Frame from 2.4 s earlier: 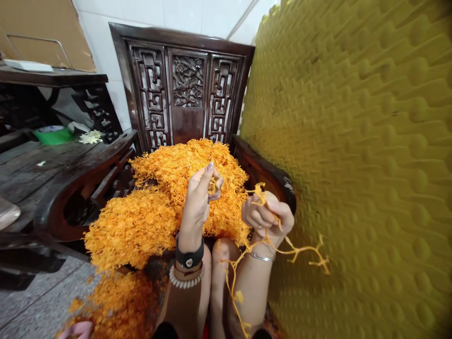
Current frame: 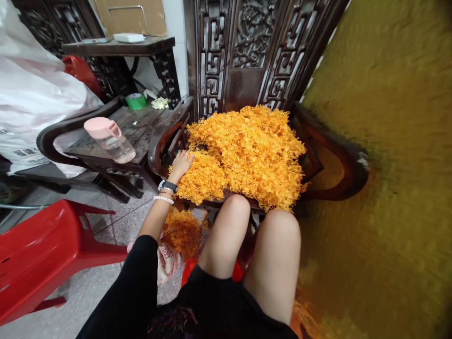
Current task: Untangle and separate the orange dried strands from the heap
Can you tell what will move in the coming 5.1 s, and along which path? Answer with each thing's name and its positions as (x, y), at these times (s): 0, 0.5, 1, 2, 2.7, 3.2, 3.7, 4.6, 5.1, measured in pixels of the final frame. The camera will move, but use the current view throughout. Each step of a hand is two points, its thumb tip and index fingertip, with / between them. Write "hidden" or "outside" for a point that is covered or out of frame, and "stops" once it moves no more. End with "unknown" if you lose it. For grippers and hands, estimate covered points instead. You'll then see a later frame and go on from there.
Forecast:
large heap of orange dried strands: (252, 153) (252, 153) (262, 141) (286, 94) (263, 117) (262, 120) stops
left hand: (193, 156)/(190, 150) (207, 155)/(205, 150) (221, 147)/(218, 135) (256, 81)/(264, 67) (245, 117)/(236, 109) (247, 159)/(246, 155) (219, 160)/(214, 157) (220, 158)/(218, 155) (276, 190)/(272, 180)

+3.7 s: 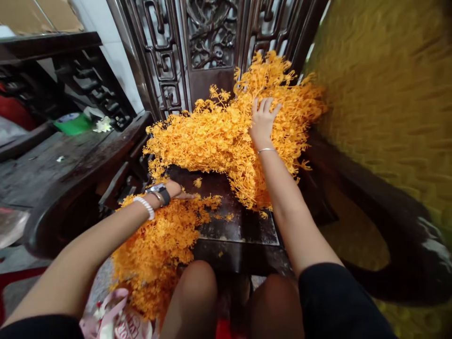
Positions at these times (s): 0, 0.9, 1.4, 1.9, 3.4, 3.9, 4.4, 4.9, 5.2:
large heap of orange dried strands: (239, 134) (243, 134) (242, 136) (239, 135) (227, 152) (222, 162) (216, 168) stops
left hand: (187, 191)/(183, 186) (189, 188)/(187, 181) (264, 234)/(258, 216) (252, 210)/(246, 197) (241, 242)/(244, 230) (250, 256)/(251, 243) (230, 220)/(234, 221) (200, 256)/(205, 254) (196, 253)/(198, 253)
right hand: (254, 117)/(256, 98) (252, 116)/(255, 97) (252, 119)/(254, 98) (249, 119)/(255, 97) (232, 168)/(240, 136) (231, 180)/(234, 152) (259, 247)/(258, 238) (230, 248)/(215, 238) (248, 257)/(237, 245)

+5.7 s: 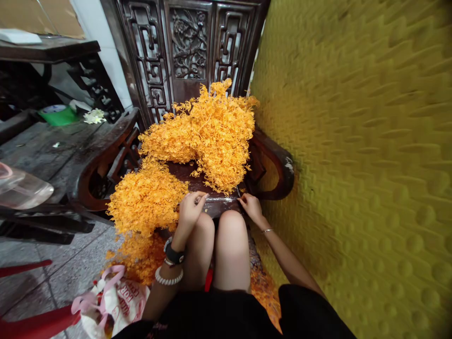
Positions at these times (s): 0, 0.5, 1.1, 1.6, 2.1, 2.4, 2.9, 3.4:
left hand: (206, 195)/(208, 196) (256, 181)/(281, 193) (237, 183)/(240, 178) (229, 170)/(222, 157) (180, 150)/(194, 164) (213, 158)/(203, 147) (204, 153)/(204, 137) (190, 149)/(205, 136)
right hand: (238, 197)/(239, 193) (245, 221)/(248, 202) (250, 206)/(246, 199) (234, 193)/(235, 190) (184, 182)/(186, 177) (221, 150)/(223, 139) (229, 150)/(233, 148) (221, 140)/(220, 141)

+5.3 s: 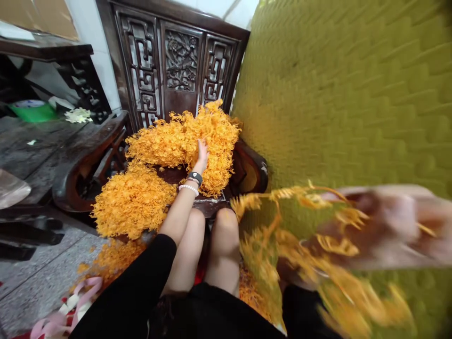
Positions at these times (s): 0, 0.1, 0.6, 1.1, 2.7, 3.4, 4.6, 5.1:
leafy orange dried sprig: (311, 235) (277, 195) (273, 228) (271, 243) (221, 161) (215, 172) stops
left hand: (204, 136)/(207, 136) (196, 137)/(204, 136) (203, 134)/(222, 135) (316, 257)/(326, 196) (220, 129)/(216, 142) (194, 134)/(196, 151) (217, 144)/(208, 158) (214, 142)/(208, 155)
right hand: (382, 180)/(353, 185) (355, 170)/(342, 197) (320, 163)/(295, 176) (318, 190)/(297, 197) (234, 123)/(225, 142) (231, 141)/(231, 156) (210, 160)/(217, 168) (221, 157)/(224, 168)

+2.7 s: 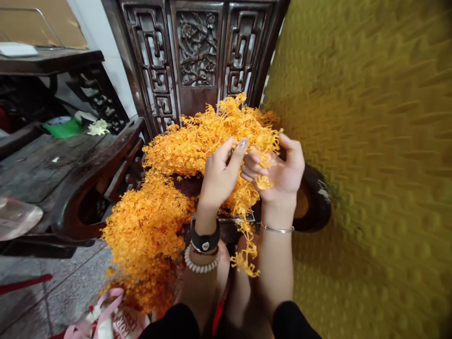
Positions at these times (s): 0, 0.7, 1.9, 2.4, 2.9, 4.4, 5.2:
leafy orange dried sprig: (251, 198) (240, 208) (249, 209) (244, 213) (230, 211) (236, 211) (231, 214)
left hand: (248, 144)/(241, 163) (205, 154)/(210, 178) (242, 164)/(229, 184) (239, 163)/(228, 180) (213, 166)/(212, 169) (198, 165)/(203, 175) (229, 171)/(222, 191)
right hand: (274, 134)/(257, 165) (268, 161)/(266, 183) (232, 189)/(243, 200) (249, 186)/(254, 199) (233, 171)/(230, 183) (258, 167)/(253, 179) (229, 178)/(233, 188)

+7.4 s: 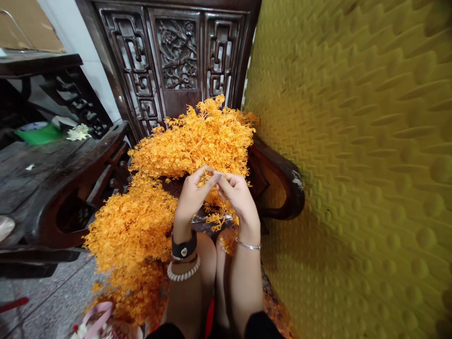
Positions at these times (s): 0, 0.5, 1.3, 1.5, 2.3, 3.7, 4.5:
leafy orange dried sprig: (222, 209) (218, 207) (216, 205) (225, 205) (217, 203) (216, 200) (223, 200)
left hand: (218, 175)/(217, 179) (196, 163)/(198, 175) (195, 164)/(190, 184) (163, 162)/(172, 182) (216, 186)/(222, 179) (193, 182)/(199, 199) (156, 203)/(149, 192)
right hand: (215, 171)/(219, 189) (211, 178)/(214, 191) (234, 164)/(236, 189) (271, 161)/(255, 184) (208, 173)/(206, 182) (234, 172)/(223, 179) (253, 168)/(246, 176)

